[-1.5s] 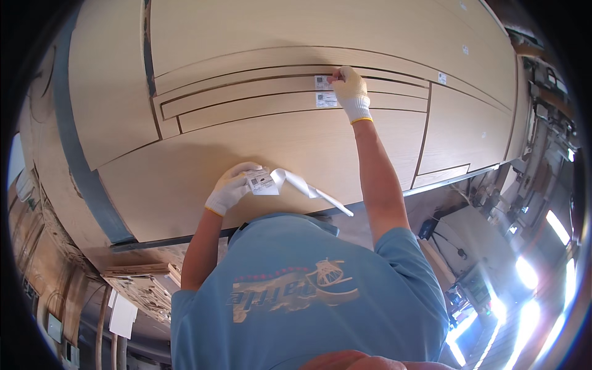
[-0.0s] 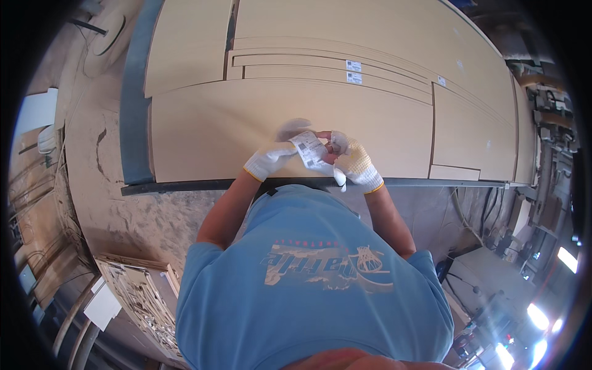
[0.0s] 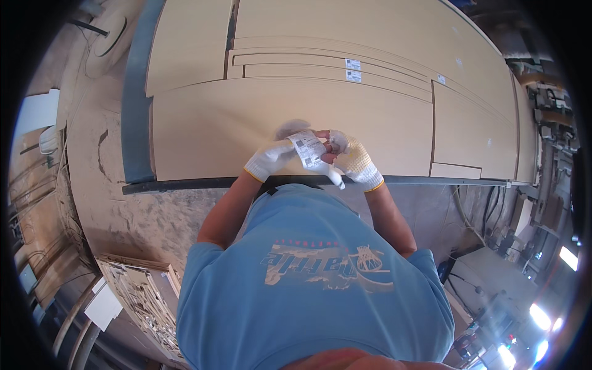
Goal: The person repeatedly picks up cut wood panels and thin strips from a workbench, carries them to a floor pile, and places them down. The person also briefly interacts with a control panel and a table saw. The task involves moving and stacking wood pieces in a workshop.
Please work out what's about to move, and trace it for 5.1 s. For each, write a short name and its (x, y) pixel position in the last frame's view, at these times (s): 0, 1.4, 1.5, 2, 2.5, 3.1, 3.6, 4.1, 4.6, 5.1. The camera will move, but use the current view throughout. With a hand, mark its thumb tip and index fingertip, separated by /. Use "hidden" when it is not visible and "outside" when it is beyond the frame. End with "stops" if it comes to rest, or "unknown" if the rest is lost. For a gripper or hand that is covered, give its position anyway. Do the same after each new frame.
white label roll with trailing backing paper: (307, 151) (165, 105) (185, 112) (204, 123) (230, 154) (251, 189) (251, 148) (222, 141) (240, 162) (242, 172)
small white printed sticker: (309, 148) (312, 132) stops
small white printed sticker: hidden hidden hidden (170, 111) (242, 43) outside outside stops
small white printed sticker: hidden hidden hidden hidden hidden hidden hidden (153, 112) (196, 52) (205, 34)
left hand: (294, 144)/(307, 128) (162, 113)/(164, 92) (186, 113)/(194, 92) (194, 125)/(203, 105) (229, 155)/(228, 140) (246, 193)/(245, 180) (251, 154)/(248, 137) (209, 141)/(221, 125) (225, 161)/(232, 154) (227, 179)/(235, 170)
right hand: (327, 156)/(318, 137) (286, 133)/(299, 125) (253, 126)/(255, 120) (213, 121)/(207, 106) (273, 55)/(274, 56) outside (235, 101)/(233, 95) (235, 131)/(225, 124) (244, 69)/(246, 69) (238, 46)/(234, 39)

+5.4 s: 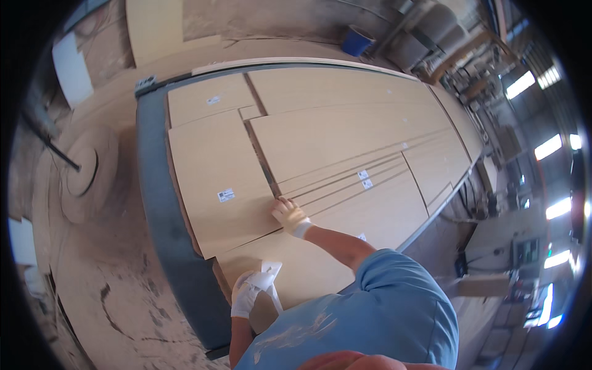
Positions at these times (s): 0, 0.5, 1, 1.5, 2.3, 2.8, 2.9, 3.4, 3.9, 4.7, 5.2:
white label roll with trailing backing paper: (267, 277) (295, 265) (423, 265) (445, 294) (468, 292) (465, 281) (471, 274) (491, 252) (490, 256) hidden hidden
yellow air blow gun with hose: hidden hidden hidden hidden hidden hidden hidden hidden (515, 210) (523, 208) (525, 195)
left hand: (251, 283)/(253, 273) (299, 271)/(303, 256) (423, 263)/(428, 256) (445, 297)/(447, 292) (465, 297)/(471, 288) (471, 281)/(471, 276) (486, 267)/(490, 259) (418, 260)/(412, 254) (399, 267)/(394, 266) (405, 271)/(401, 271) (417, 269)/(411, 271)
right hand: (280, 219)/(273, 210) (309, 251)/(303, 240) (408, 283)/(406, 270) (427, 314)/(425, 308) (465, 298)/(467, 295) (463, 282)/(465, 280) (470, 278)/(472, 277) (492, 257)/(494, 255) (489, 259)/(492, 258) (511, 208)/(512, 208) (515, 203)/(513, 200)

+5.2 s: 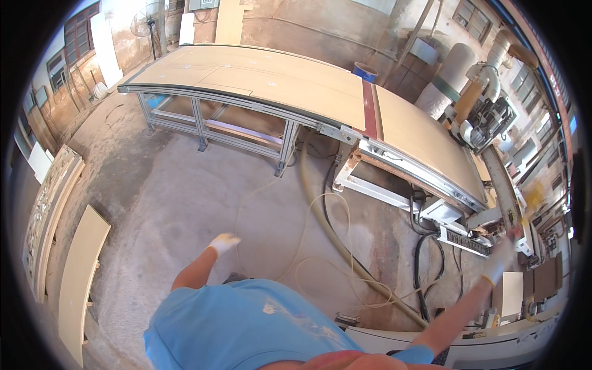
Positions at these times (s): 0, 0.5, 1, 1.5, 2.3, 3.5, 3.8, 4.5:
yellow air blow gun with hose: (531, 200) (308, 200) (281, 143) (195, 140) (322, 231) hidden hidden hidden
left hand: (240, 240)/(236, 242) (315, 199)/(312, 202) (289, 143)/(284, 148) (199, 131)/(196, 137) (322, 238)/(328, 222) (218, 255)/(216, 258) (193, 250)/(190, 252) (160, 256)/(158, 257)
right hand: (508, 232)/(506, 229) (291, 258)/(299, 248) (302, 299)/(307, 296) (306, 279)/(309, 275) (305, 259)/(305, 257) (268, 272)/(267, 270) (276, 216)/(274, 215) (228, 141)/(231, 140)

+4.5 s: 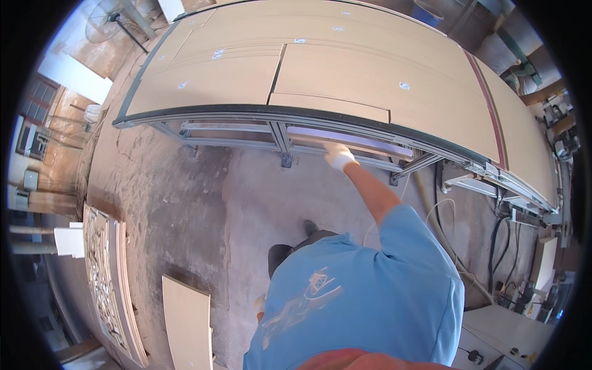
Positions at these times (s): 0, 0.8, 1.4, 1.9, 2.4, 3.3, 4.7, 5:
short wide wood plank: (330, 106) (327, 119) (319, 132) (147, 197) (102, 200) (80, 117) (136, 47) (134, 61)
left hand: (269, 294)/(264, 292) (215, 222)/(217, 223) (244, 237)/(245, 239) (193, 202)/(198, 194) (145, 208)/(152, 203) (99, 205)/(101, 205) (171, 71)/(171, 73) (181, 73)/(182, 75)
right hand: (328, 156)/(329, 151) (348, 138)/(354, 131) (352, 141)/(349, 139) (201, 178)/(203, 175) (167, 188)/(163, 184) (110, 114)/(113, 119) (141, 96)/(151, 91) (131, 108)/(137, 107)

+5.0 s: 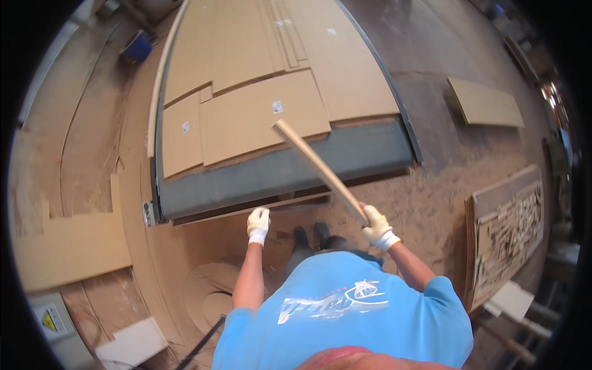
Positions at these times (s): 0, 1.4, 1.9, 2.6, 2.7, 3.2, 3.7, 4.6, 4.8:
short wide wood plank: (322, 171) (447, 256) (448, 247) (443, 251) (443, 245) (475, 240) (472, 271) (444, 279) (455, 275)
long narrow labeled wood strip: (280, 28) (278, 36) (283, 37) (315, 6) (348, 6) (504, 158) (526, 231) (515, 117) (514, 124)
left hand: (266, 209)/(266, 212) (287, 81)/(272, 85) (288, 84)/(281, 86) (306, 61)/(299, 61) (325, 72)/(319, 70) (422, 161)/(421, 158) (478, 203)/(476, 209) (547, 117)/(547, 112) (542, 109)/(540, 103)
right hand: (365, 227)/(361, 205) (434, 274)/(437, 267) (436, 272)/(438, 263) (416, 276)/(423, 268) (417, 268)/(425, 260) (452, 267)/(459, 262) (454, 280)/(459, 275) (441, 280)/(443, 278) (446, 281)/(450, 277)

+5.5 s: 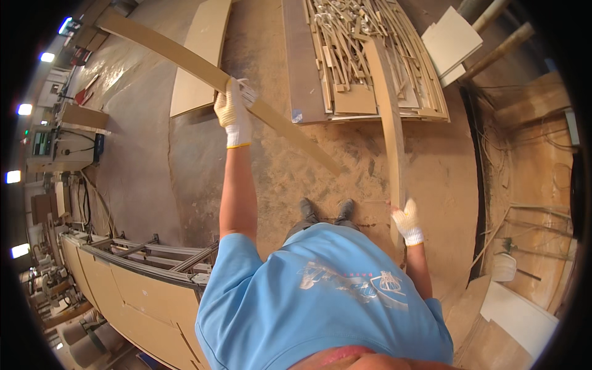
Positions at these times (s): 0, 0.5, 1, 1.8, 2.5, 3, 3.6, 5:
short wide wood plank: (393, 139) (327, 55) (363, 73) (380, 192) (333, 101) (333, 101) (333, 101) (308, 132)
long narrow labeled wood strip: (236, 92) (306, 83) (347, 93) (221, 101) (209, 111) (176, 56) (226, 72) (218, 64)
left hand: (228, 76)/(239, 77) (271, 52)/(290, 60) (324, 53)/(335, 64) (204, 84)/(207, 88) (187, 103)/(190, 106) (185, 51)/(183, 52) (222, 77)/(219, 78) (211, 73)/(209, 72)
right hand: (391, 208)/(390, 197) (369, 143)/(364, 122) (380, 147)/(377, 127) (379, 207)/(385, 203) (320, 85)/(324, 83) (312, 128)/(317, 131) (344, 70)/(353, 71) (302, 143)/(316, 142)

